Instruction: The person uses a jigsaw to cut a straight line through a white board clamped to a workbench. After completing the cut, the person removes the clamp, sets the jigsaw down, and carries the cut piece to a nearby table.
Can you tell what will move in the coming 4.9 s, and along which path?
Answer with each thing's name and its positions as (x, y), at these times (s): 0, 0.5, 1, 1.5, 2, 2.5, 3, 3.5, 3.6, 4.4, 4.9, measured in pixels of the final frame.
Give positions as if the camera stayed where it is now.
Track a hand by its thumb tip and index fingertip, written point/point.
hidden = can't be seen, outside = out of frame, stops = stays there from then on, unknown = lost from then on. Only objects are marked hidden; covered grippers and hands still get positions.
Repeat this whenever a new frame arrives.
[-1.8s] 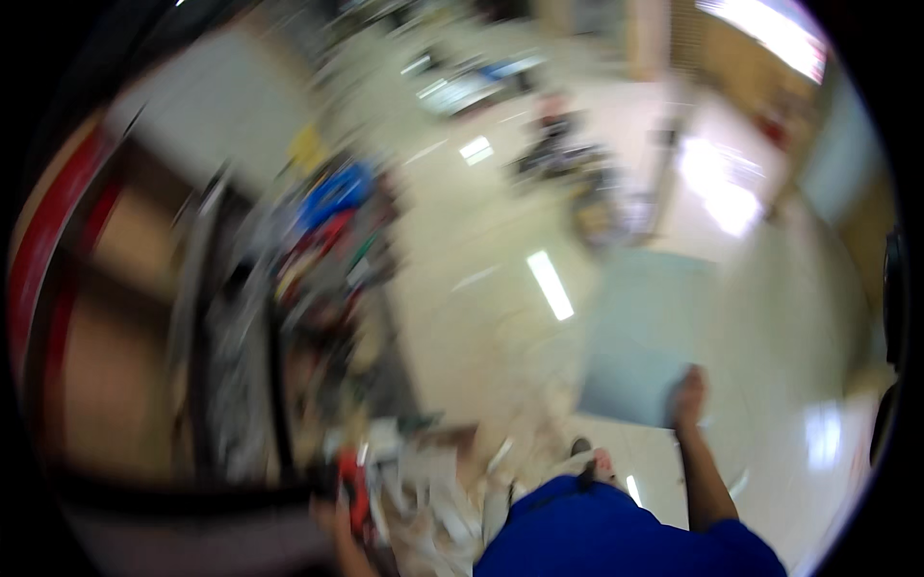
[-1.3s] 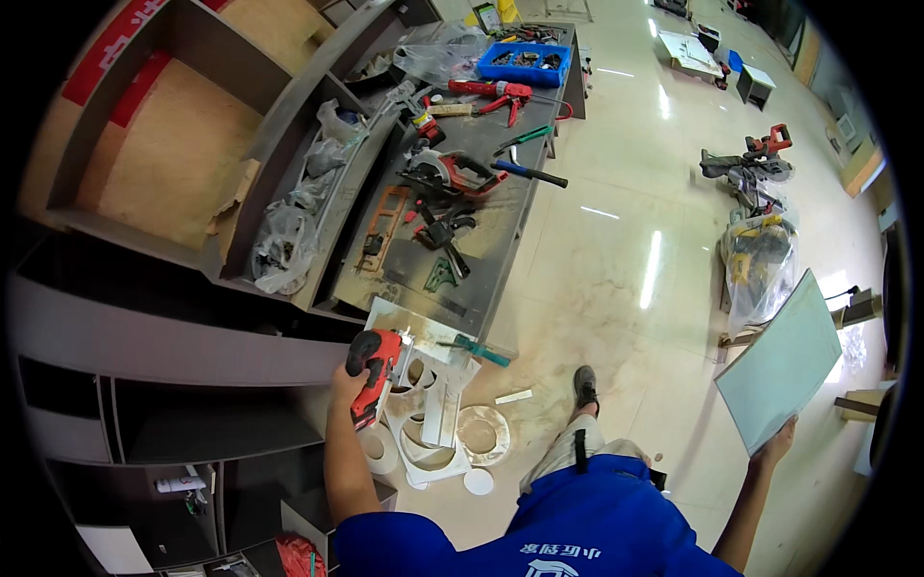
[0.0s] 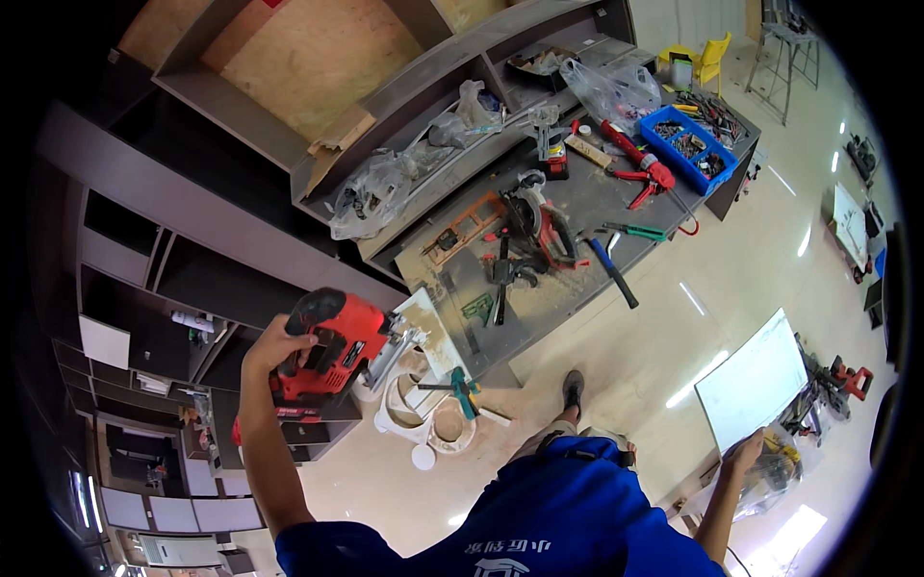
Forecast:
white cut board piece: (752, 382) (742, 402) (746, 405) (759, 401) (764, 410) (806, 384) (831, 333) (845, 294) (853, 282) (834, 160) (786, 150)
red and black cordless jigsaw: (326, 351) (391, 260) (416, 251) (431, 249) (555, 184) (597, 181) (584, 185) (592, 201) (587, 197) hidden hidden
left hand: (317, 339)/(312, 340) (394, 255)/(390, 253) (417, 244)/(413, 243) (428, 236)/(424, 239) (547, 179)/(540, 180) (604, 177)/(593, 172) (602, 194)/(589, 183) (618, 211)/(607, 199) (606, 205)/(602, 204) (820, 147)/(818, 149) (781, 139)/(777, 131)
right hand: (761, 428)/(755, 420) (748, 446)/(741, 439) (750, 448)/(743, 443) (766, 445)/(759, 437) (771, 451)/(763, 445) (818, 422)/(811, 422) (844, 365)/(834, 367) (867, 317)/(859, 320) (871, 309)/(864, 311) (853, 188)/(849, 190) (836, 284)/(832, 289)

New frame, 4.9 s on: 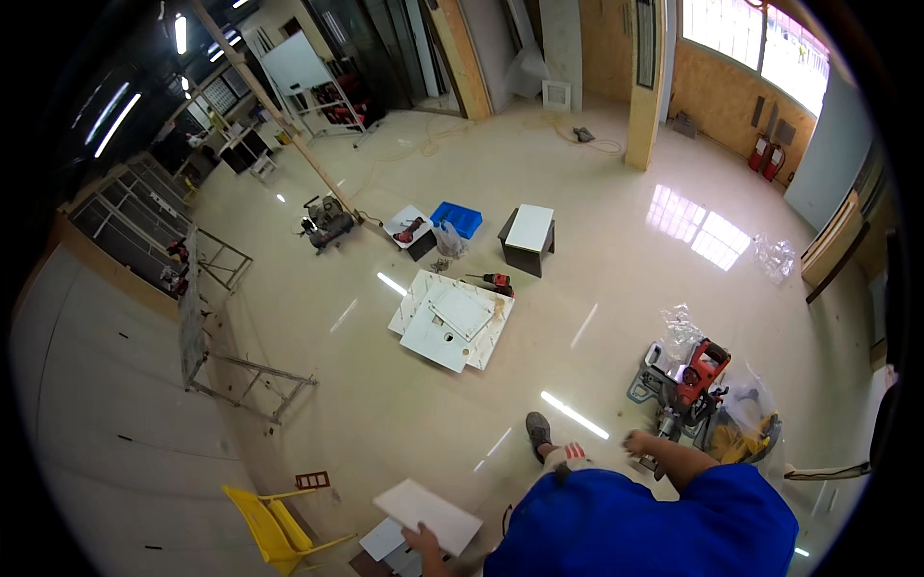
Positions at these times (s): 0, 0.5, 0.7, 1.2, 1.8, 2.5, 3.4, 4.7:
white cut board piece: (429, 516) (387, 527) (388, 421) (375, 311) (514, 426) (472, 268) hidden hidden
left hand: (415, 526)/(402, 527) (386, 527)/(376, 534) (378, 430)/(370, 431) (370, 323)/(363, 325) (511, 435)/(500, 446) (482, 271)/(474, 281) (548, 299)/(546, 311) (566, 277)/(568, 290)
right hand: (619, 445)/(621, 447) (578, 341)/(579, 341) (525, 317)/(524, 319) (562, 282)/(565, 284) (588, 242)/(591, 248) (609, 195)/(608, 199) (578, 194)/(580, 199) (491, 182)/(494, 186)

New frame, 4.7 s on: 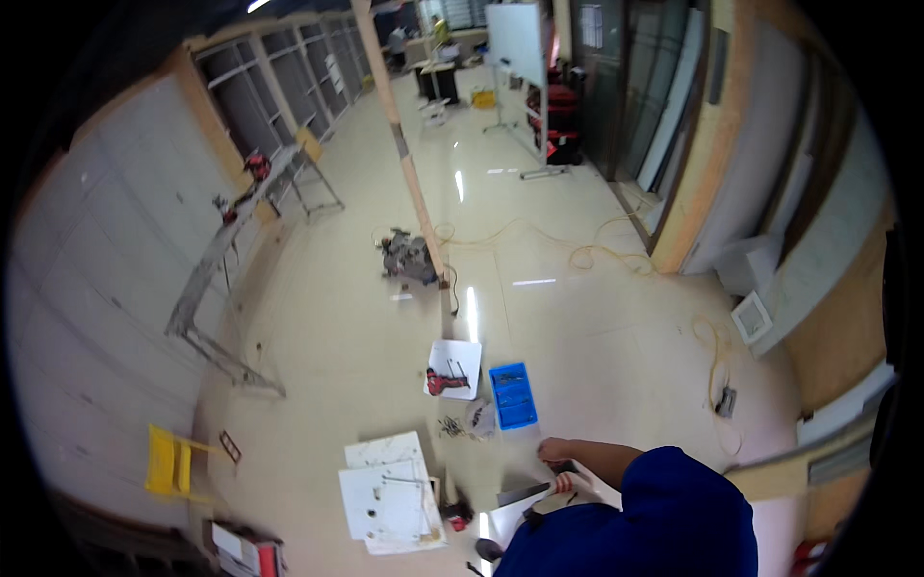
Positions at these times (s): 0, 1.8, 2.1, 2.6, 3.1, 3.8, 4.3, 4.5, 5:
white cut board piece: hidden outside outside outside outside (397, 570) (341, 547) (321, 534) outside
left hand: outside outside outside outside outside outside (336, 568)/(334, 565) (315, 556)/(313, 554) outside
right hand: (538, 460)/(539, 462) (470, 459)/(478, 459) (455, 452)/(466, 452) (465, 512)/(464, 496) (473, 499)/(467, 466) (481, 504)/(474, 473) (389, 501)/(385, 497) (360, 517)/(355, 517) (480, 503)/(488, 494)

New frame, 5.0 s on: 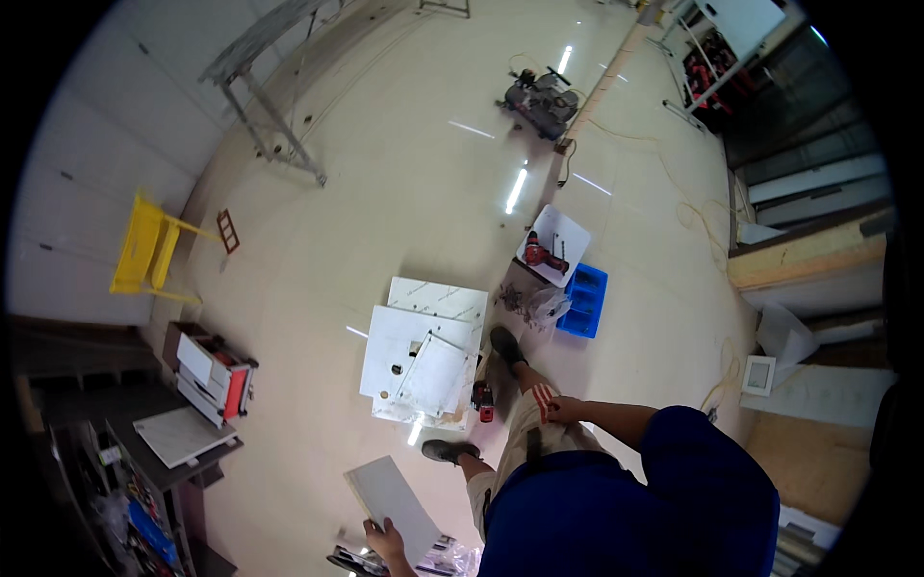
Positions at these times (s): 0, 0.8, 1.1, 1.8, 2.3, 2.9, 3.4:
white cut board piece: (393, 508) (402, 401) (403, 439) (396, 538) (418, 460) (383, 423) (390, 431)
left hand: (388, 519)/(375, 519) (388, 430)/(373, 426) (395, 468)/(382, 466) (395, 555)/(391, 555) (417, 479)/(411, 481) (391, 443)/(385, 444) (395, 446)/(389, 449)
right hand: (546, 419)/(550, 408) (574, 504)/(568, 502) (601, 484)/(600, 482) (578, 421)/(580, 411) (546, 384)/(538, 367) (541, 365)/(529, 367) (538, 363)/(528, 364)

